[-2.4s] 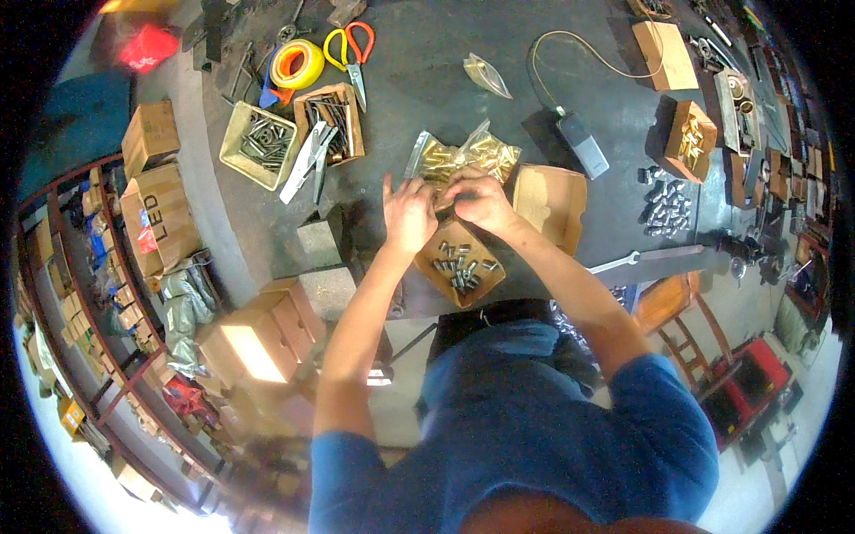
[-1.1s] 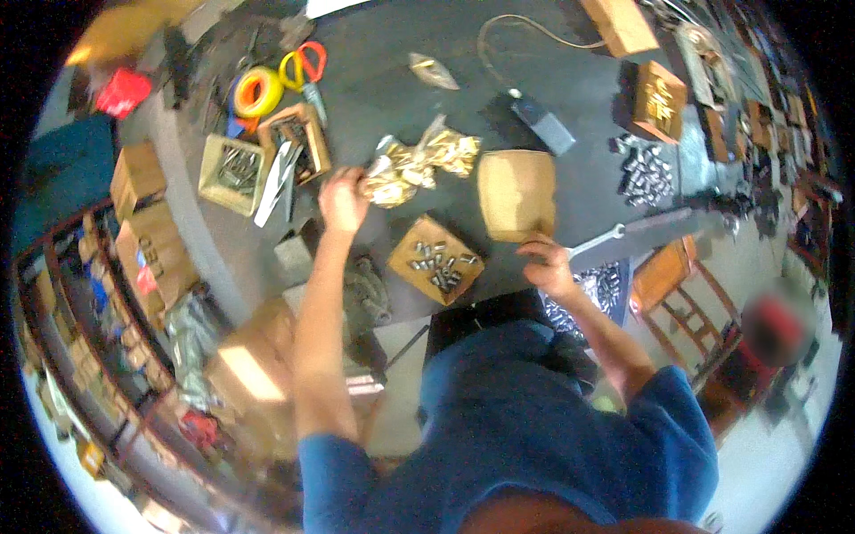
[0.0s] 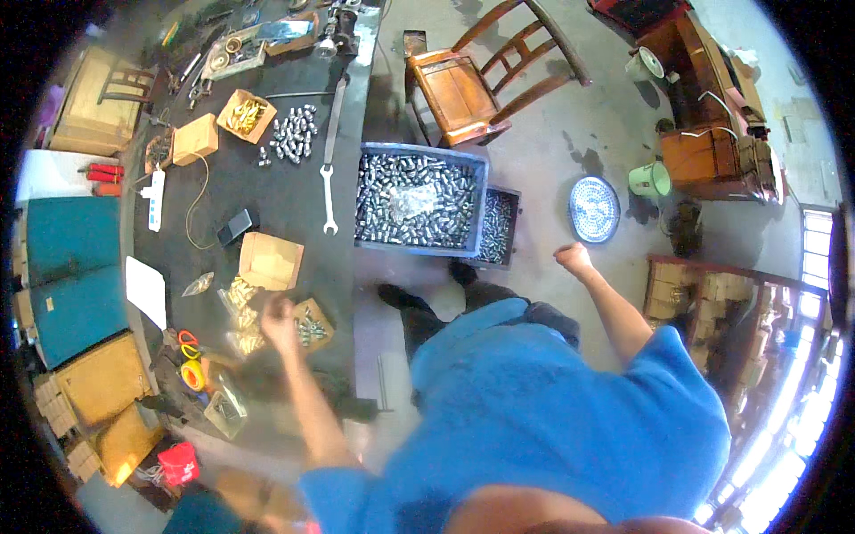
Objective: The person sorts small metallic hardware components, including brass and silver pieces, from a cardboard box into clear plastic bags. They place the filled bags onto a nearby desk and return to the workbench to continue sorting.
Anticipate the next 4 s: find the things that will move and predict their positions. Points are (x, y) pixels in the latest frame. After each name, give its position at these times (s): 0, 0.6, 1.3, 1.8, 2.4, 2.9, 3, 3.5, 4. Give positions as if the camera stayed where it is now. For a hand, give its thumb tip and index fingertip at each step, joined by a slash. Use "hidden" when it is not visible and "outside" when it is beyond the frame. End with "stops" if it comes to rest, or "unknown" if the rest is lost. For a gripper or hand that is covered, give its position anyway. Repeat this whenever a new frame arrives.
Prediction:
wooden chair with slatted back: (478, 91) (478, 91) (478, 91) (482, 77) (476, 65) (515, 73) (515, 73) (503, 85) (482, 95)
left hand: (284, 306)/(275, 297) (431, 293)/(429, 283) (519, 323)/(515, 326) (498, 302)/(493, 304) (533, 215)/(520, 214) (518, 247)/(511, 250) (507, 243)/(500, 245) (539, 124)/(540, 134) (546, 113)/(543, 116)
right hand: (555, 254)/(555, 254) (603, 314)/(606, 319) (628, 178)/(622, 173) (582, 76)/(571, 69) (546, 35)/(540, 36) (587, 53)/(589, 57) (585, 55)/(588, 58) (569, 69)/(560, 73) (561, 81)/(555, 91)

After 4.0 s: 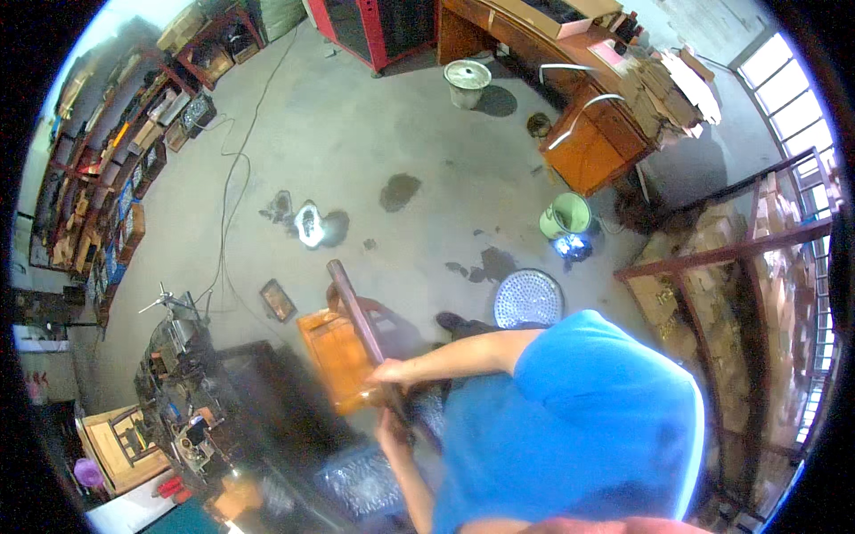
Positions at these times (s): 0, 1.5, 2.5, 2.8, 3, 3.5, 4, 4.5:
clear zip bag with red stripe: hidden hidden hidden hidden hidden (696, 69) (700, 58) (688, 17)
left hand: (385, 411)/(388, 405) (413, 78)/(412, 77) (475, 35)/(468, 40) (473, 40)/(468, 44) (474, 40)/(469, 44) (472, 44)/(466, 48) (474, 45)/(469, 48) (490, 26)/(486, 28)
right hand: (369, 381)/(375, 385) (698, 65)/(701, 62) (705, 66)/(704, 64) (698, 66)/(699, 70) (699, 65)/(701, 71) (696, 69)/(698, 72) (703, 53)/(702, 55) (695, 24)/(688, 14)

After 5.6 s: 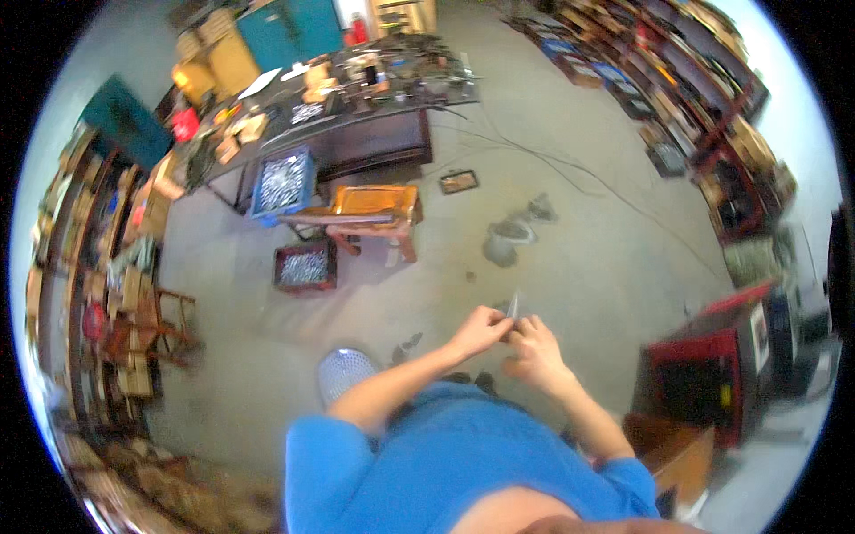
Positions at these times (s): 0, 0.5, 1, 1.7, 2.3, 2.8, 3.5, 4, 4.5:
clear zip bag with red stripe: (514, 310) (413, 313) (314, 305) (221, 265) (163, 258) (156, 230) (172, 173) (183, 151) (204, 139)
left hand: (516, 321)/(511, 329) (416, 321)/(428, 325) (330, 318)/(338, 317) (233, 282)/(237, 284) (172, 269)/(177, 271) (162, 241)/(168, 243) (177, 178)/(183, 182) (186, 155)/(191, 159) (203, 143)/(201, 145)
right hand: (511, 361)/(514, 344) (440, 356)/(435, 341) (348, 336)/(331, 327) (241, 259)/(233, 261) (177, 269)/(174, 267) (165, 243)/(162, 240) (175, 185)/(175, 181) (184, 164)/(184, 159) (264, 201)/(272, 201)

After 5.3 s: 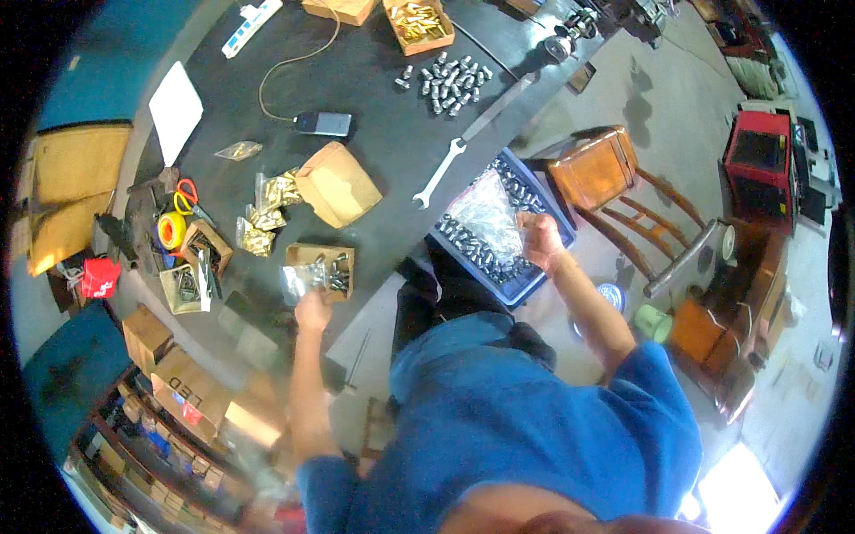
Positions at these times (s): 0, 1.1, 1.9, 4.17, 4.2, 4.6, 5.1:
small clear plastic bag: (524, 234) (370, 321) (361, 230) (350, 175) (350, 175) (360, 185) hidden
small open cardboard box: (419, 24) (419, 24) (419, 24) (348, 176) (348, 176) (349, 181) (357, 182)
bunch of brass fittings: (418, 21) (418, 21) (418, 21) (334, 175) stops
left hand: (328, 294)/(322, 291) (357, 297)/(356, 272) (349, 243)/(347, 230) (343, 190)/(349, 185) (344, 191)/(350, 187) (359, 204)/(363, 200) (365, 198)/(372, 195)
right hand: (534, 218)/(520, 227) (399, 321)/(362, 314) (387, 235)/(380, 223) (427, 194)/(426, 183) (426, 196)/(425, 184) (411, 187)/(410, 178) (421, 187)/(423, 175)

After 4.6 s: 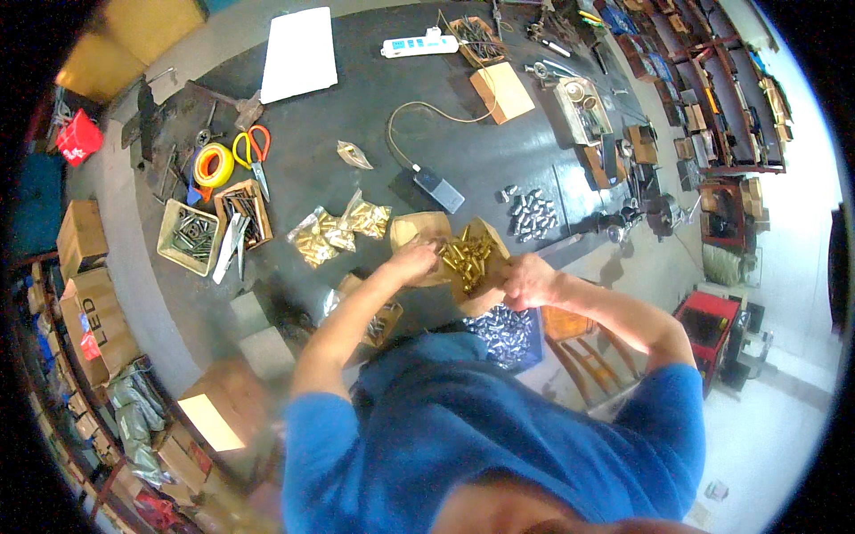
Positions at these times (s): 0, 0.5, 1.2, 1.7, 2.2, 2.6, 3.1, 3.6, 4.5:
small open cardboard box: (477, 267) (475, 268) (474, 274) (472, 268) (472, 269) (470, 269) (469, 268) (487, 240) (478, 157)
bunch of brass fittings: (468, 259) (461, 256) (459, 260) (455, 259) (453, 260) (447, 257) (442, 256) (437, 255) (432, 260)
left hand: (428, 271)/(430, 269) (428, 267)/(434, 267) (432, 273)/(432, 269) (429, 271)/(439, 264) (432, 271)/(438, 267) (430, 272)/(434, 269) (430, 274)/(435, 270) (425, 272)/(432, 269) (416, 285)/(425, 275)
right hand: (511, 295)/(513, 288) (511, 296)/(516, 288) (510, 297)/(516, 289) (509, 287)/(514, 279) (508, 288)/(512, 278) (509, 284)/(512, 277) (505, 281)/(508, 272) (521, 245)/(523, 241) (434, 244)/(429, 237)

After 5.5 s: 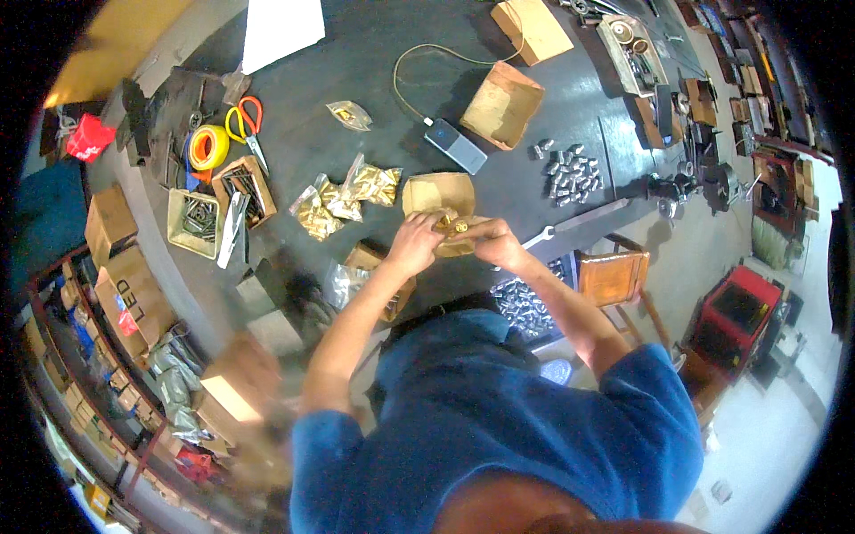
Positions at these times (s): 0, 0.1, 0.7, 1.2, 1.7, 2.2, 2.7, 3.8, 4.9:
small clear plastic bag: (452, 227) (452, 227) (449, 229) (447, 225) (451, 231) (453, 229) (451, 228) (440, 189) (439, 186)
bunch of brass fittings: (452, 226) (452, 226) (449, 229) (446, 223) (451, 232) (453, 230) (450, 227) (441, 196) (440, 191)
left hand: (431, 246)/(441, 239) (433, 245)/(442, 238) (432, 242)/(440, 238) (433, 243)/(440, 236) (436, 245)/(443, 239) (434, 244)/(439, 240) (433, 244)/(439, 238) (425, 179)/(423, 173) (419, 172)/(422, 157)
right hand: (477, 246)/(455, 238) (474, 245)/(454, 237) (463, 253)/(456, 233) (463, 259)/(452, 242) (472, 256)/(466, 244) (467, 222)/(452, 225) (462, 238)/(453, 230) (463, 188)/(456, 182) (467, 184)/(461, 177)

